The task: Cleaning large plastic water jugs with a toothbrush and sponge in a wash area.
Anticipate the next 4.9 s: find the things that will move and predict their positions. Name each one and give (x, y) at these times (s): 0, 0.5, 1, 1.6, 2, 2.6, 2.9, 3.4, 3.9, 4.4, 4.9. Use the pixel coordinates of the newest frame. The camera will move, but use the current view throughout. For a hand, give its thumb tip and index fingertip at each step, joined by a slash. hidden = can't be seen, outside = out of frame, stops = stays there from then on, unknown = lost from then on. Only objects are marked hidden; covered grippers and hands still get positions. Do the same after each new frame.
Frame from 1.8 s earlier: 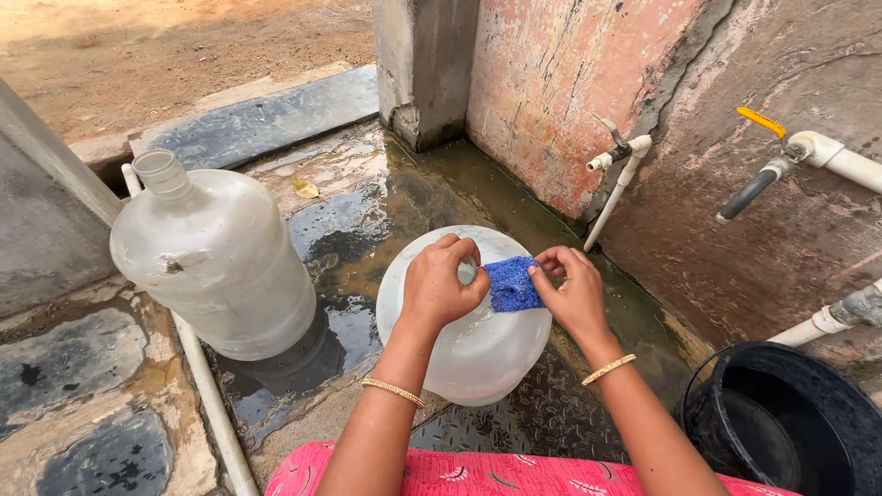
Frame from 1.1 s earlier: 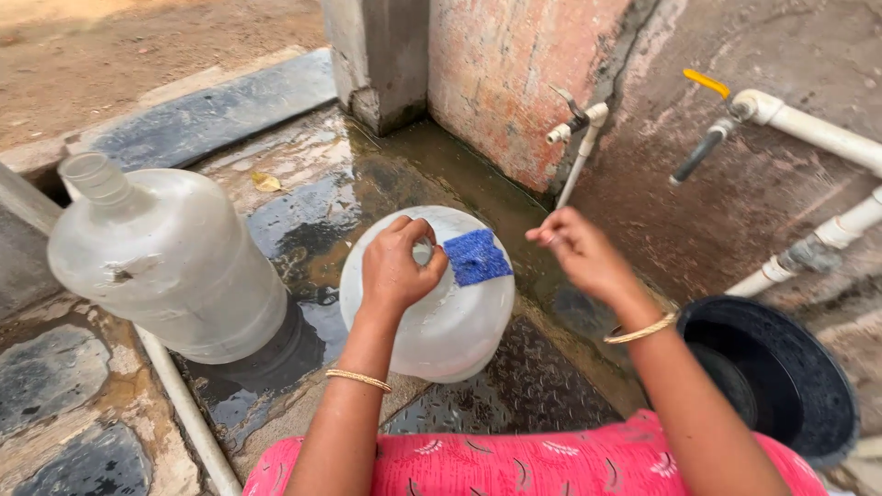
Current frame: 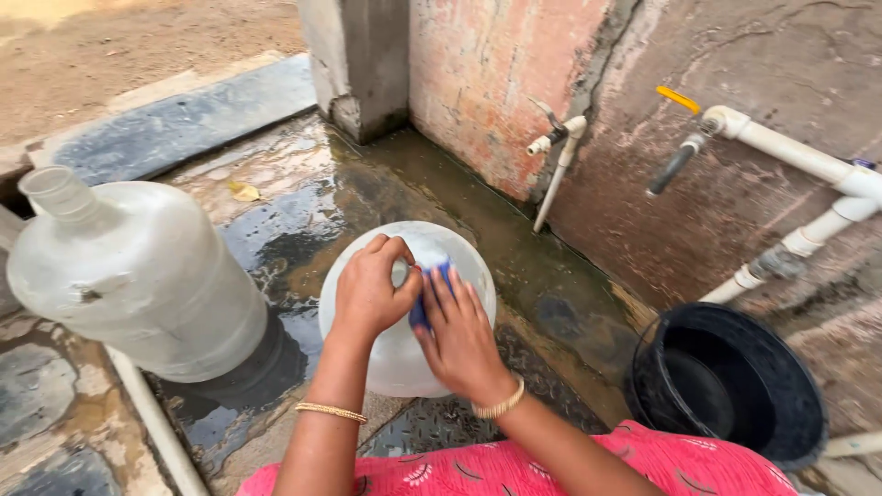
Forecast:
large clear plastic water jug: (407, 311) (408, 324) (408, 336) (409, 348) (411, 357) (424, 366) (424, 353) (420, 339) (415, 345) (418, 337) (415, 334)
blue scrub sponge: (430, 292) (452, 237) (464, 270) (417, 245) (406, 241) (485, 302) (464, 322) (469, 328) (460, 329) (496, 361) (502, 369)
left hand: (416, 271)/(407, 264) (410, 272)/(404, 266) (405, 280)/(403, 270) (391, 257)/(384, 267) (397, 269)/(393, 267) (384, 259)/(380, 258) (354, 269)/(349, 269) (339, 266)/(332, 266) (341, 276)/(331, 272) (339, 269)/(328, 269) (339, 269)/(330, 269)
right hand: (424, 325)/(431, 279) (453, 249)/(445, 236) (467, 297)/(471, 262) (415, 269)/(408, 250) (417, 254)/(414, 232) (485, 319)/(498, 292) (472, 323)/(476, 297) (478, 330)/(480, 308) (480, 333)/(479, 310) (496, 371)/(504, 354) (510, 374)/(513, 368)

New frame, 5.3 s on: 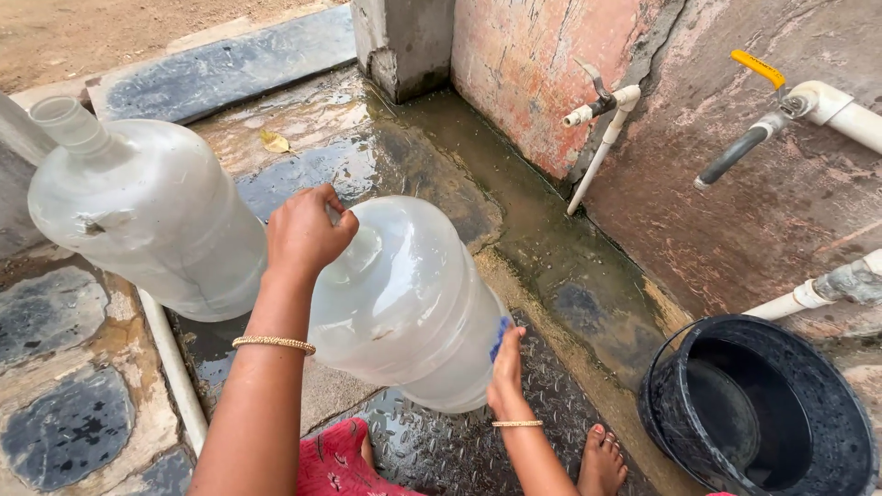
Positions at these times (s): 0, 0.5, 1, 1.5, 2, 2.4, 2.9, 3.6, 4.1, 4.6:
large clear plastic water jug: (402, 303) (402, 301) (404, 307) (417, 307) (426, 293) (418, 305) (429, 310) (413, 317) (415, 292) (413, 289)
blue scrub sponge: (499, 338) (490, 329) (509, 346) (493, 279) (421, 362) (480, 299) (490, 230) (431, 209) (403, 329) (404, 349)
left hand: (350, 220)/(338, 218) (336, 217)/(323, 215) (344, 216)/(335, 214) (382, 214)/(368, 208) (414, 203)/(405, 196) (397, 208)/(388, 196) (411, 217)/(392, 209) (405, 207)/(399, 202) (364, 197)/(360, 197) (353, 196)/(350, 196)
right hand: (519, 336)/(508, 328) (503, 333)/(507, 329) (524, 335)/(511, 335) (505, 312)/(498, 264) (410, 388)/(430, 353) (474, 316)/(493, 277) (488, 240)/(495, 210) (421, 250)/(420, 225) (402, 356)/(376, 323) (389, 375)/(397, 339)

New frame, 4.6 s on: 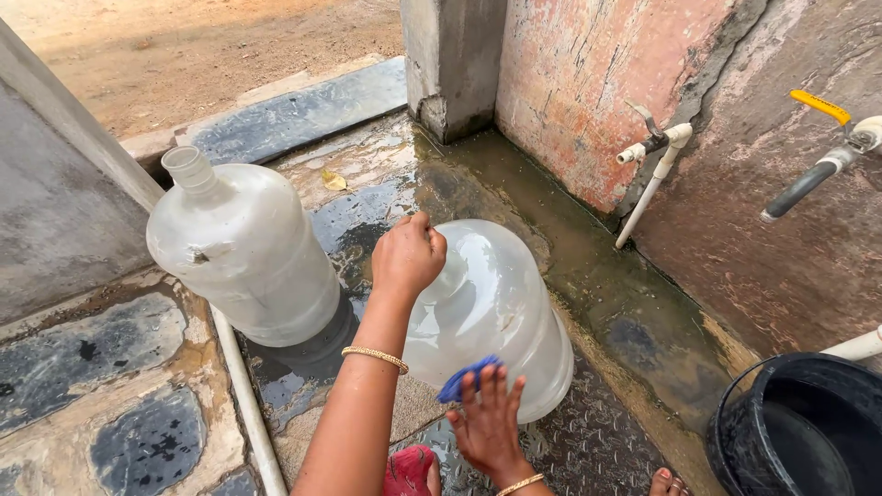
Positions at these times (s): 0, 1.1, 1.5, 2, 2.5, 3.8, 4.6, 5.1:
large clear plastic water jug: (480, 320) (465, 309) (474, 319) (481, 321) (481, 327) (485, 320) (470, 322) (463, 338)
blue scrub sponge: (469, 379) (541, 350) (572, 390) (541, 333) (555, 355) (547, 383) (525, 329) (445, 396)
left hand: (428, 231)/(424, 231) (412, 232)/(405, 235) (394, 233)/(386, 235) (418, 249)/(380, 241) (417, 252)/(405, 247) (422, 248)/(414, 245) (421, 250)/(414, 248) (426, 247)/(421, 231)
right hand: (452, 404)/(463, 368) (539, 364)/(556, 349) (586, 371)/(565, 374) (547, 350)/(550, 324) (558, 368)/(561, 346) (541, 387)/(565, 379) (527, 356)/(535, 314) (413, 438)/(414, 397)

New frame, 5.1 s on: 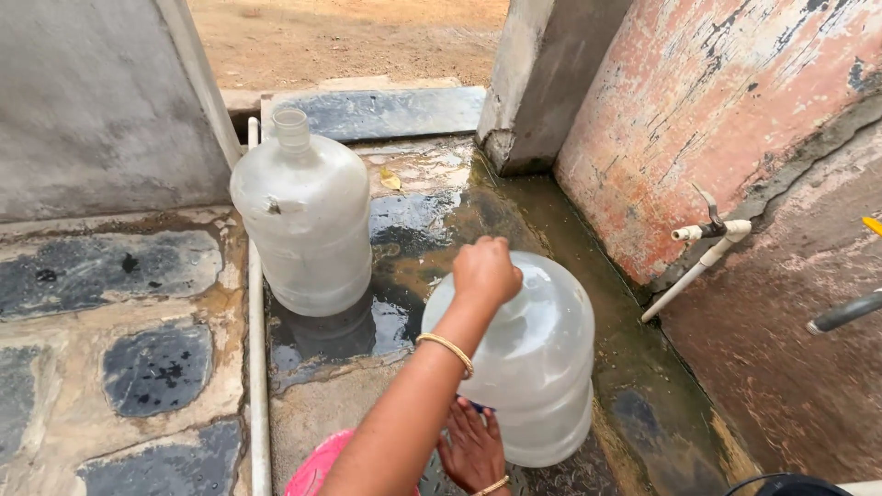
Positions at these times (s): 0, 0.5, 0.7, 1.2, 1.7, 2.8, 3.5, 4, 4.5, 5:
large clear plastic water jug: (515, 355) (528, 356) (529, 354) (527, 356) (527, 350) (529, 339) (536, 334) (548, 333) (527, 334) (520, 356)
blue scrub sponge: (477, 406) (603, 306) (529, 361) (532, 358) (557, 330) (585, 340) (524, 373) (575, 401) (597, 421) (571, 377)
left hand: (505, 263)/(502, 247) (546, 281)/(538, 267) (539, 275)/(529, 261) (539, 278)/(526, 264) (537, 276)/(521, 261) (496, 269)/(484, 261) (496, 263)/(482, 255) (511, 266)/(498, 258) (467, 267)/(450, 263) (483, 271)/(452, 256)
right hand: (436, 437)/(448, 398) (582, 324)/(598, 303) (499, 375)/(517, 341) (507, 374)/(529, 339) (534, 343)/(545, 316) (582, 367)/(593, 342) (522, 388)/(529, 360) (563, 410)/(595, 386) (625, 414)/(608, 411) (571, 386)/(570, 372)

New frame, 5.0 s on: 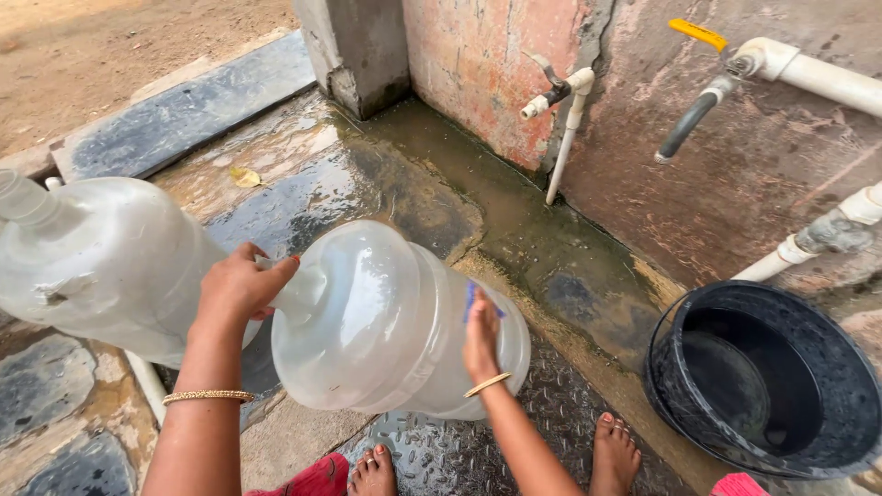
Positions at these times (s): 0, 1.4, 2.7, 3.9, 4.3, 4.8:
large clear plastic water jug: (394, 322) (411, 308) (411, 297) (418, 301) (413, 293) (402, 299)
blue scrub sponge: (477, 302) (483, 300) (458, 318) (422, 358) (403, 353) (376, 318)
left hand: (303, 258)/(270, 256) (312, 249)/(295, 246) (316, 246)/(297, 246) (343, 239)/(334, 234) (382, 234)/(348, 220) (366, 218)/(354, 221)
right hand: (476, 312)/(477, 295) (486, 322)/(495, 290) (456, 347)/(474, 305) (389, 399)/(396, 349) (376, 405)/(387, 344) (339, 354)/(359, 295)

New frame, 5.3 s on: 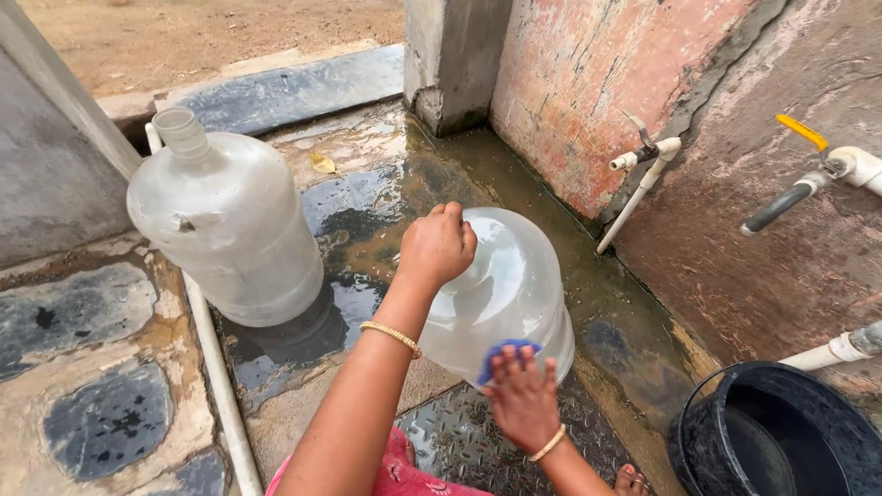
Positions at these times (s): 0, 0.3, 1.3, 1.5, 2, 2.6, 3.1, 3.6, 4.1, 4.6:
large clear plastic water jug: (491, 298) (487, 302) (496, 298) (495, 299) (490, 299) (483, 307) (475, 346) (472, 313) stops
blue scrub sponge: (507, 358) (479, 364) (524, 381) (525, 358) (545, 331) (576, 339) (593, 348) (558, 341) (540, 275) (541, 267)
left hand: (466, 225)/(457, 224) (463, 222)/(454, 219) (441, 224)/(435, 223) (433, 230)/(427, 229) (423, 230)/(419, 230) (398, 237)/(395, 237) (387, 267)/(365, 278) (518, 307)/(505, 276) (517, 291)/(504, 268) (517, 271)/(502, 261)
right hand: (476, 387)/(481, 355) (452, 394)/(485, 361) (505, 390)/(539, 363) (509, 381)/(539, 351) (543, 359)/(559, 332) (581, 353)/(578, 340) (576, 339)/(575, 345) (541, 359)/(564, 337) (515, 290)/(528, 294) (516, 281)/(525, 267)

